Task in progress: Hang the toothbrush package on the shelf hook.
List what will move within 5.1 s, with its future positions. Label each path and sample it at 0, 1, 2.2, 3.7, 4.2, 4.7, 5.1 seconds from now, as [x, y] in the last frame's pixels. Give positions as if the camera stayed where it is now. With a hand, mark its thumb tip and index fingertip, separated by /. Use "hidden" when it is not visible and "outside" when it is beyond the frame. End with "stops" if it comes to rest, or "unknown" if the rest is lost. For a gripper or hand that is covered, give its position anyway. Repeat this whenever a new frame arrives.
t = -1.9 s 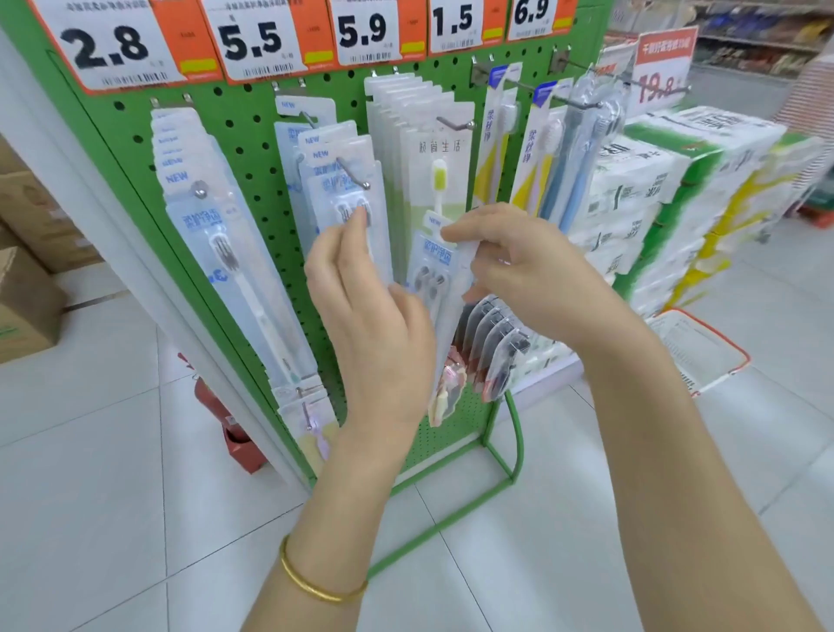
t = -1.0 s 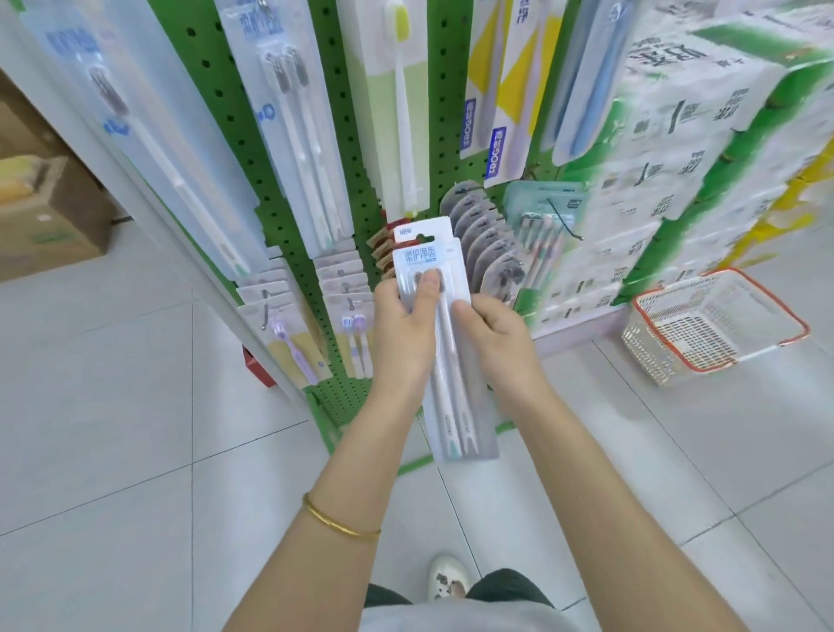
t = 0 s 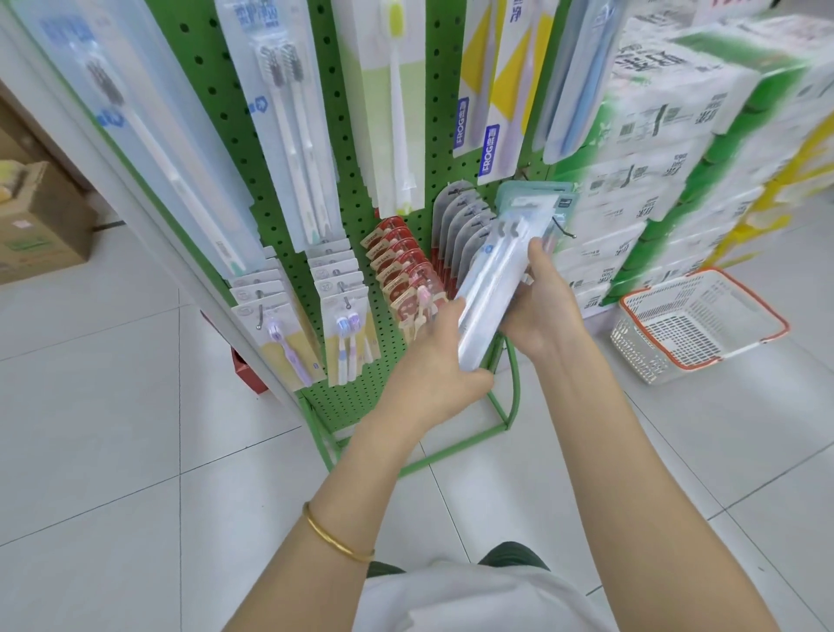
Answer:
blue twin toothbrush pack: [499, 280] [446, 315] [324, 138] [309, 116] [293, 55] [297, 49] [308, 48]
left hand: [482, 370]/[467, 295] [423, 216]/[424, 214] [231, 72]/[211, 29] [264, 77]/[260, 0] [256, 68]/outside [255, 61]/outside [264, 59]/outside
right hand: [528, 240]/[497, 250] [460, 285]/[453, 283] [281, 155]/[355, 106] [294, 134]/[337, 90] outside outside outside

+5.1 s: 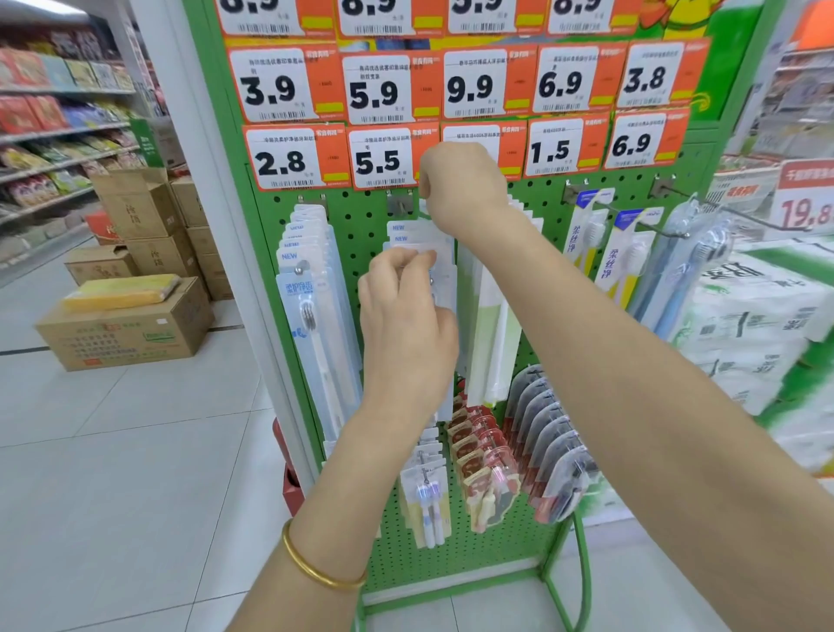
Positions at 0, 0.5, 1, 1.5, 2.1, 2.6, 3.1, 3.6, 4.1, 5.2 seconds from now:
blue twin toothbrush pack: [446, 297] [439, 313] [433, 330] [426, 348] [426, 348] [426, 348] [426, 348] [426, 348] [426, 348] hidden
blue twin toothbrush pack: [440, 241] [463, 303] [488, 354] [502, 479] [517, 548] [573, 512] [550, 487] [516, 532] [481, 499] [437, 363]
left hand: [416, 308]/[422, 250] [422, 312]/[432, 258] [424, 313]/[426, 254] [506, 427]/[482, 387] [514, 459]/[499, 451] [597, 608]/[546, 494] [534, 596]/[538, 520] [506, 446]/[507, 442] [470, 395]/[474, 405] [394, 328]/[391, 300]
right hand: [452, 184]/[429, 186] [508, 224]/[469, 212] [521, 274]/[508, 263] [521, 377]/[545, 372] [535, 489]/[535, 514] [601, 464]/[612, 494] [565, 471]/[569, 464] [525, 505]/[531, 497] [483, 503]/[455, 462] [390, 375]/[460, 339]

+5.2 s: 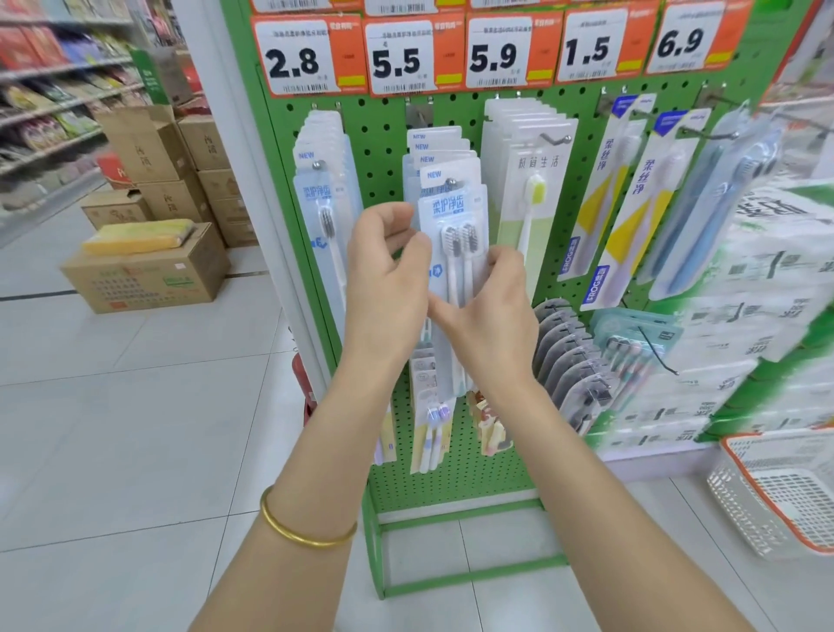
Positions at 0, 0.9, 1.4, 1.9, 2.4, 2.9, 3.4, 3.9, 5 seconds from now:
blue twin toothbrush pack: [457, 276] [437, 233] [442, 232] [437, 231] [437, 229] [434, 238] stops
yellow-bristled toothbrush pack: [528, 224] [528, 224] [528, 224] [528, 224] [528, 224] [528, 224] [527, 226] [555, 233] [614, 419]
left hand: [416, 233]/[413, 204] [427, 237]/[424, 196] [434, 244]/[436, 202] [430, 244]/[432, 206] [430, 253]/[434, 211] [457, 267]/[467, 226] [484, 262]/[498, 226] [502, 261]/[522, 228] [585, 335]/[581, 352]
right hand: [411, 286]/[481, 255] [433, 230]/[459, 215] [441, 242]/[466, 218] [430, 229]/[457, 215] [431, 233]/[456, 215] [480, 307]/[490, 290] [486, 222]/[563, 202] [514, 228]/[573, 222] [619, 386]/[601, 405]

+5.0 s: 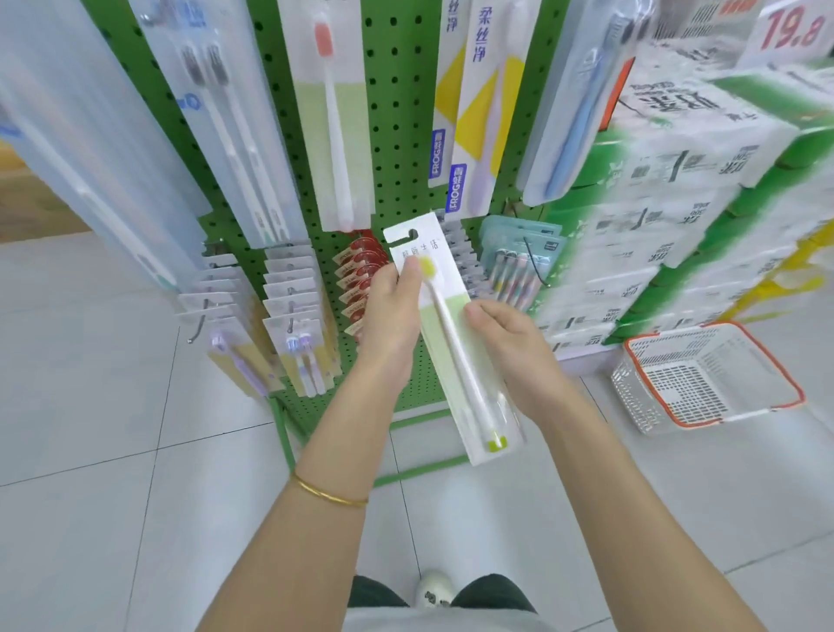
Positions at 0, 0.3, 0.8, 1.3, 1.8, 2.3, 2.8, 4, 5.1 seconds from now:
yellow-bristled toothbrush pack: [455, 339] [450, 351] [514, 317] [529, 313] [501, 324] [453, 353] [405, 317] [353, 113] [343, 130]
left hand: [419, 248]/[428, 268] [441, 280]/[414, 261] [521, 394]/[501, 334] [530, 429]/[511, 338] [494, 407]/[500, 377] [432, 277]/[433, 286] [387, 219]/[400, 227] [311, 50]/[338, 82] [300, 50]/[323, 63]
right hand: [460, 304]/[447, 325] [453, 325]/[450, 338] [525, 301]/[521, 308] [544, 295]/[531, 298] [505, 323]/[502, 320] [460, 347]/[463, 340] [414, 323]/[387, 310] [298, 140]/[376, 114] [363, 43]/[351, 34]

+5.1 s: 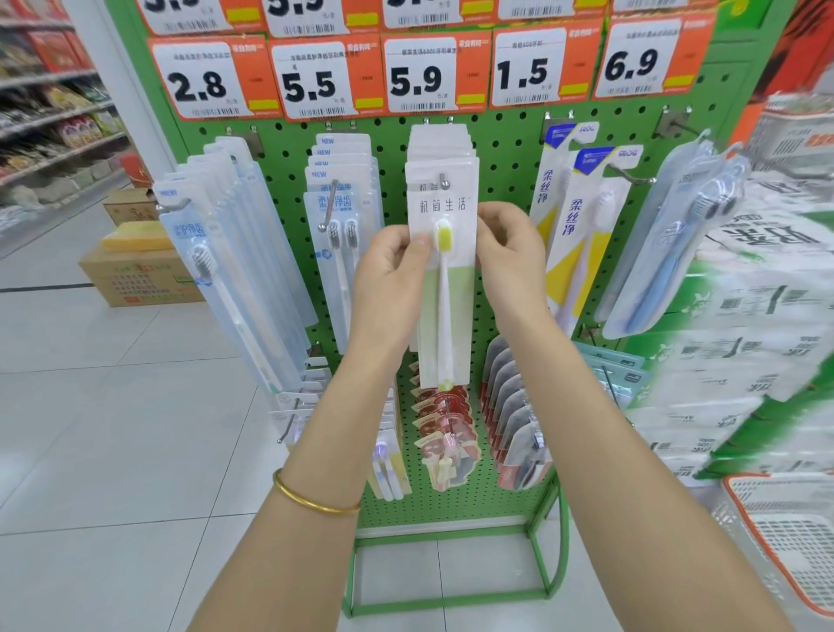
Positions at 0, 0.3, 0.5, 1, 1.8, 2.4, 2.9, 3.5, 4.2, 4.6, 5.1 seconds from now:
red-bristled toothbrush pack: hidden [469, 259] [489, 243] [523, 331] [555, 482] [585, 462] [600, 461] [551, 468] [509, 468] [502, 405] [464, 293]
left hand: [421, 231]/[437, 239] [419, 231]/[428, 233] [420, 232]/[433, 238] [432, 287]/[390, 248] [547, 406]/[536, 409] [597, 537]/[561, 452] [569, 587]/[574, 483] [553, 488]/[559, 499] [499, 368]/[514, 386] [475, 301]/[482, 302] [405, 274]/[415, 255]
right hand: [469, 219]/[461, 213] [468, 205]/[462, 209] [496, 199]/[492, 201] [540, 276]/[538, 284] [570, 443]/[573, 464] [611, 426]/[610, 445] [628, 426]/[618, 442] [568, 448]/[567, 437] [521, 465]/[512, 444] [481, 417]/[484, 374] [417, 297]/[489, 283]

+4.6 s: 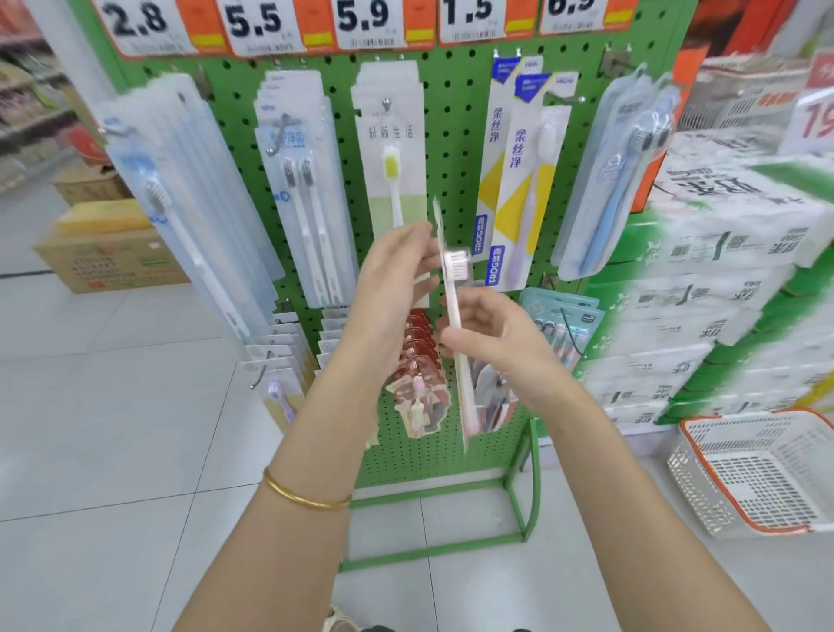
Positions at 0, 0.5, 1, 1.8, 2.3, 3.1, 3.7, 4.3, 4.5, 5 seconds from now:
yellow-bristled toothbrush pack: [395, 202] hidden hidden hidden hidden [437, 175] [490, 307] [499, 407] [506, 400] [537, 387]
red-bristled toothbrush pack: [455, 326] [413, 215] [406, 211] [397, 201] [397, 186] [399, 193] [393, 213] stops
left hand: [426, 229]/[435, 233] [358, 201]/[366, 183] [359, 175]/[346, 143] [381, 188]/[368, 144] [387, 187]/[391, 150] [393, 198]/[399, 157] [465, 279]/[454, 257] [493, 333]/[486, 341] [519, 373]/[496, 350] [551, 452]/[514, 372]
right hand: [435, 334]/[440, 302] [370, 223]/[438, 210] [366, 223]/[431, 213] [384, 214]/[421, 211] [442, 109]/[426, 94] [448, 97]/[443, 93] [524, 227]/[520, 225] [520, 374]/[518, 376] [527, 372]/[524, 376] [565, 366]/[564, 369]

